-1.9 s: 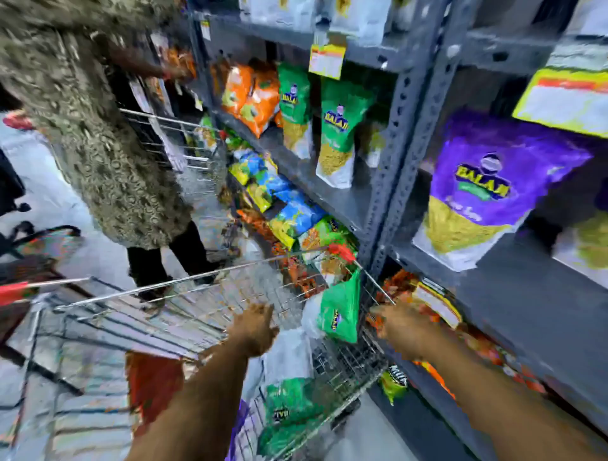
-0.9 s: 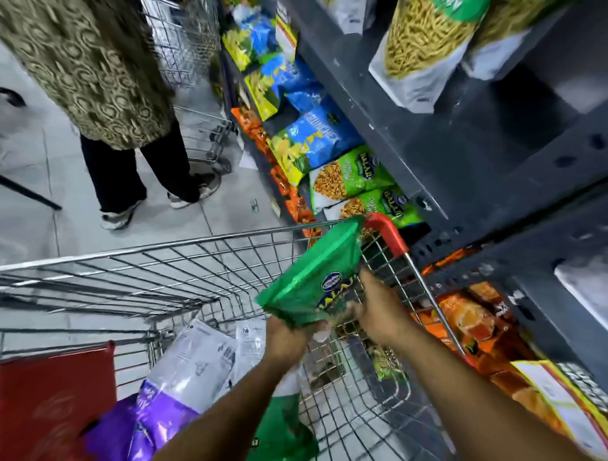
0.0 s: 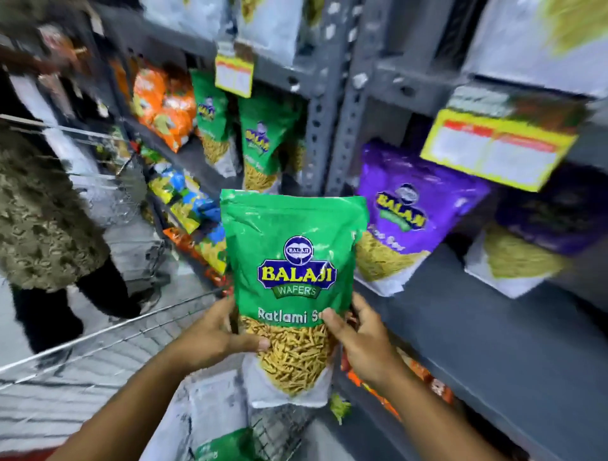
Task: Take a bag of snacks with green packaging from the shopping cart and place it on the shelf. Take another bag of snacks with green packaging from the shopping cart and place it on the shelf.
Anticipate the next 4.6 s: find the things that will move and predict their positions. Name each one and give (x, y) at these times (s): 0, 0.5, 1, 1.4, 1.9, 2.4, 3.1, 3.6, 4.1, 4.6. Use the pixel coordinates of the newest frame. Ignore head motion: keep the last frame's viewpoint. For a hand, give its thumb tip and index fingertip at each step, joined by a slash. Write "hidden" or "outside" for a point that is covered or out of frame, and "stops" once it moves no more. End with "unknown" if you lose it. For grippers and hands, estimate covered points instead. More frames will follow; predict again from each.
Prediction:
green Balaji Ratlami Sev snack bag: (293, 295) (599, 375) outside outside outside hidden hidden hidden hidden hidden
green Balaji Ratlami Sev snack bag: (220, 423) (220, 423) (220, 423) (220, 423) (220, 423) (220, 423) (220, 423) (228, 444) (248, 383) (340, 323)
left hand: (268, 345)/(272, 309) (531, 412)/(528, 368) outside outside outside (454, 396)/(434, 347) (186, 440)/(195, 428) (207, 435)/(217, 414) (203, 397)/(210, 381) (313, 337)/(313, 339)
right hand: (318, 315)/(319, 296) outside outside outside outside outside (256, 403)/(250, 393) (241, 417)/(236, 413) (267, 377)/(253, 378) (359, 389)/(366, 342)

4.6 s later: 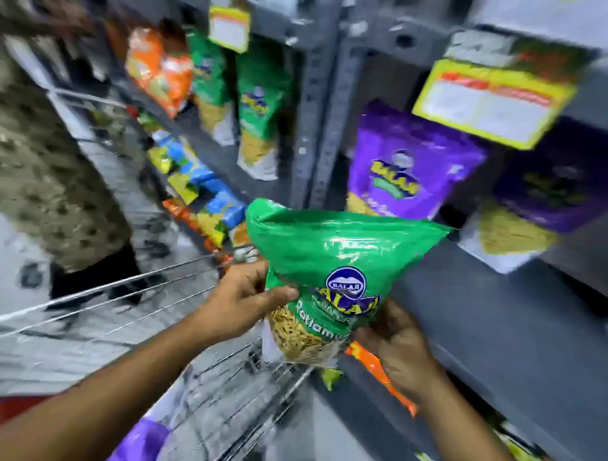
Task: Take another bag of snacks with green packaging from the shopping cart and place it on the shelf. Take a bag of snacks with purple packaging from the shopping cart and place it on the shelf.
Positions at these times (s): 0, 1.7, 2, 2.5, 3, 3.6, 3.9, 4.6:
green Balaji Ratlami Sev snack bag: (328, 285) hidden hidden hidden hidden hidden hidden outside
purple Balaji Aloo Sev snack bag: (152, 430) (152, 430) (143, 434) (146, 444) (164, 388) (206, 294) (319, 256) (542, 269)
left hand: (300, 296)/(299, 298) (169, 339)/(162, 320) (111, 410)/(122, 391) (136, 386)/(140, 383) (142, 366)/(144, 368) (175, 316)/(173, 311) (281, 268)/(265, 283) (484, 247)/(499, 256)
right hand: (340, 344)/(352, 304) (353, 396)/(348, 376) (195, 379)/(184, 358) (163, 410)/(163, 410) (198, 370)/(190, 366) (234, 318)/(236, 327) (340, 293)/(343, 320) (571, 300)/(541, 306)

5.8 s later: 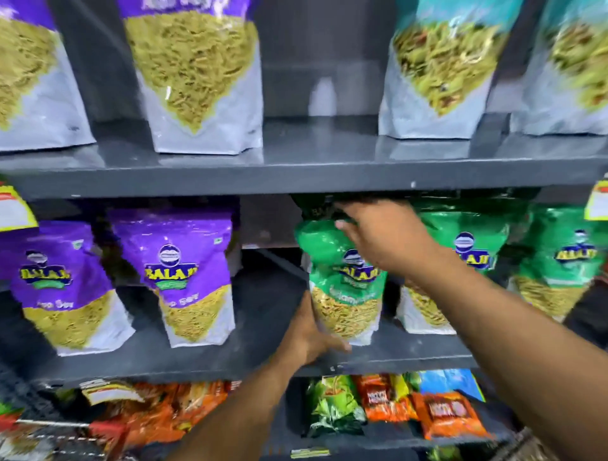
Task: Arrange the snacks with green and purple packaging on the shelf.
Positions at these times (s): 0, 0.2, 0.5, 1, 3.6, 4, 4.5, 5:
green Balaji Ratlami Sev snack bag: (345, 282) (348, 282) (337, 274) (330, 271) (316, 270) stops
purple Balaji Aloo Sev snack bag: (181, 276) (181, 276) (181, 276) (181, 276) (181, 276) (173, 272) (166, 270) (159, 272)
left hand: (352, 353)/(323, 297) (347, 339)/(326, 303) (334, 336)/(313, 304) (330, 328)/(304, 299) (184, 351)/(154, 332) (169, 337)/(164, 320) (203, 339)/(159, 303) (197, 335)/(150, 308)
right hand: (339, 222)/(339, 206) (335, 220)/(332, 218) (338, 210)/(344, 197) (349, 338)/(362, 299) (255, 337)/(262, 303) (180, 335)/(190, 299) (202, 251)/(217, 231) (186, 219)/(197, 218)

